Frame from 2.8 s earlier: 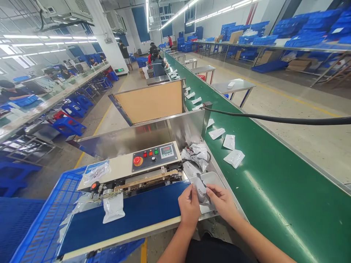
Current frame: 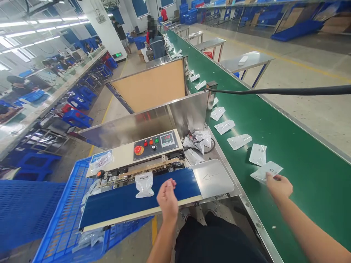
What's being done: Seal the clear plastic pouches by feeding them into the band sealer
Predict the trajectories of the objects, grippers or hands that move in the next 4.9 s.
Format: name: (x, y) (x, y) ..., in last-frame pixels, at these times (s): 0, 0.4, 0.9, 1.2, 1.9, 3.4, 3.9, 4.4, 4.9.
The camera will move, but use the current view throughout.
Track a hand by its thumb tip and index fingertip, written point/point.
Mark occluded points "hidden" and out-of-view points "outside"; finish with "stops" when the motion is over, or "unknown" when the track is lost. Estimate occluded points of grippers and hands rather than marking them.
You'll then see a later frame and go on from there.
clear plastic pouch: (266, 172) (212, 173) (194, 173) (178, 172) (145, 182) hidden hidden hidden hidden
clear plastic pouch: (258, 154) (258, 154) (258, 154) (258, 154) (274, 174) (169, 178) (142, 185) stops
clear plastic pouch: (239, 141) (239, 141) (239, 141) (239, 141) (239, 141) (239, 141) (284, 180) hidden (190, 220)
left hand: (170, 181)/(172, 181) (209, 178)/(208, 171) (187, 167)/(189, 170) (171, 168)/(173, 171) (159, 187)/(160, 185) (160, 179)/(157, 176) (186, 181)/(188, 178) (213, 173)/(218, 175) (194, 177)/(196, 186)
right hand: (267, 173)/(270, 176) (218, 179)/(217, 174) (201, 163)/(205, 169) (185, 163)/(187, 166) (281, 165)/(279, 172) (235, 155)/(234, 159) (280, 179)/(281, 182) (227, 185)/(222, 176) (207, 175)/(207, 181)

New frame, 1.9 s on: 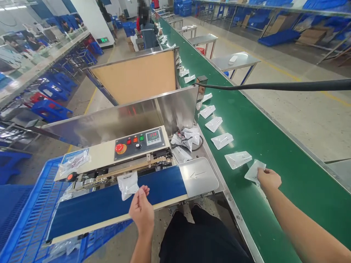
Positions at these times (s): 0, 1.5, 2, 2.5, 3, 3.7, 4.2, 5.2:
clear plastic pouch: (254, 172) (154, 179) (124, 189) (124, 189) (124, 189) hidden hidden hidden
clear plastic pouch: (238, 159) (238, 159) (260, 176) (206, 205) (175, 216) (151, 188) (10, 244) (10, 244)
clear plastic pouch: (222, 140) (222, 140) (222, 140) (222, 140) (222, 140) (222, 140) (256, 196) (179, 169)
left hand: (143, 189)/(145, 187) (145, 180)/(142, 176) (172, 182)/(174, 178) (200, 174)/(205, 175) (180, 177)/(182, 187) (157, 169)/(158, 171) (158, 184)/(160, 180) (171, 165)/(174, 167)
right hand: (260, 163)/(259, 169) (221, 153)/(220, 157) (259, 176)/(260, 178) (213, 185)/(208, 177) (193, 175)/(194, 180) (173, 164)/(175, 170) (262, 182)/(261, 188) (186, 160)/(190, 166)

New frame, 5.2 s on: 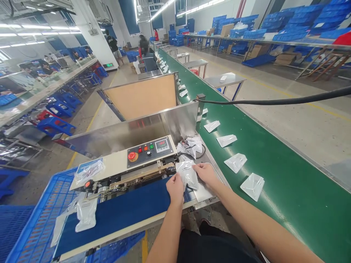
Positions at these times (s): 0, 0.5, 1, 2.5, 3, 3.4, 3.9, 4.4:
clear plastic pouch: (187, 174) (163, 183) (163, 183) hidden hidden hidden hidden hidden
clear plastic pouch: (252, 186) (252, 186) (253, 173) (149, 187) (122, 200) (122, 200) (122, 200) hidden
clear plastic pouch: (235, 162) (235, 162) (235, 162) (264, 199) (208, 174) (191, 177) (167, 181) (139, 191)
clear plastic pouch: (227, 140) (227, 140) (227, 140) (227, 140) (227, 140) (227, 140) (227, 140) (218, 152)
left hand: (179, 171)/(181, 173) (151, 187)/(147, 185) (204, 185)/(202, 180) (155, 188)/(155, 184) (206, 176)/(209, 174) (182, 172)/(185, 177) (158, 180)/(159, 181) (153, 188)/(154, 187)
right hand: (193, 165)/(196, 171) (231, 162)/(231, 164) (254, 173)/(256, 180) (267, 181)/(268, 187) (214, 179)/(212, 176) (196, 168)/(197, 173) (194, 173)/(194, 176) unknown

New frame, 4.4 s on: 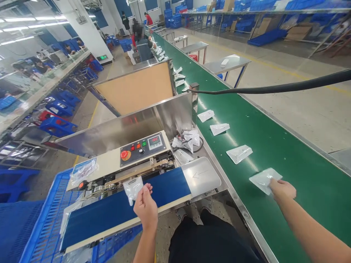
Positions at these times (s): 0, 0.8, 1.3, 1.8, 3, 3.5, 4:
clear plastic pouch: (133, 189) (85, 210) (85, 210) hidden hidden hidden hidden
clear plastic pouch: (221, 175) (183, 183) (155, 182) (133, 188) (45, 225) (45, 225) hidden
clear plastic pouch: (239, 153) (239, 153) (239, 153) (254, 182) (178, 173) (158, 181) (132, 191)
left hand: (147, 186)/(149, 184) (184, 171)/(187, 174) (160, 174)/(161, 175) (141, 190)/(144, 186) (176, 167)/(179, 171) (149, 180)/(150, 180) (154, 182)/(155, 180)

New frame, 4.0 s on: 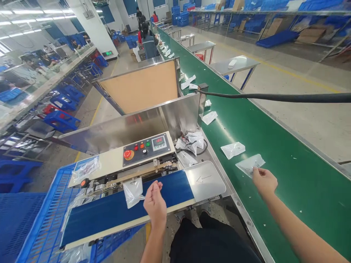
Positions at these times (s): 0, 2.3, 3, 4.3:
clear plastic pouch: (233, 150) (253, 177) (200, 178) (135, 192)
left hand: (156, 184)/(157, 181) (182, 181)/(184, 179) (194, 181)/(201, 184) (133, 211)/(136, 209)

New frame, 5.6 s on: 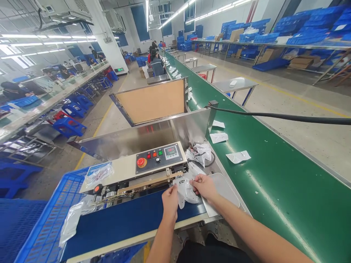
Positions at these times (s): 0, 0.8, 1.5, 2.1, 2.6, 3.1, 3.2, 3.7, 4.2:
clear plastic pouch: (185, 188) (138, 203) (138, 203) (138, 203) hidden hidden hidden hidden hidden
clear plastic pouch: (238, 156) (233, 164) (222, 180) (191, 189) (169, 185) stops
clear plastic pouch: (219, 137) (219, 137) (219, 137) (219, 137) (228, 150) (235, 159) (234, 155) (216, 188) (196, 188)
left hand: (178, 182)/(180, 188) (145, 218)/(143, 218) (206, 187)/(212, 191) (181, 184)/(181, 196) (146, 209)/(143, 206) (154, 216)/(152, 214) (162, 209)/(160, 208) (209, 187)/(214, 187) (189, 179)/(191, 184)

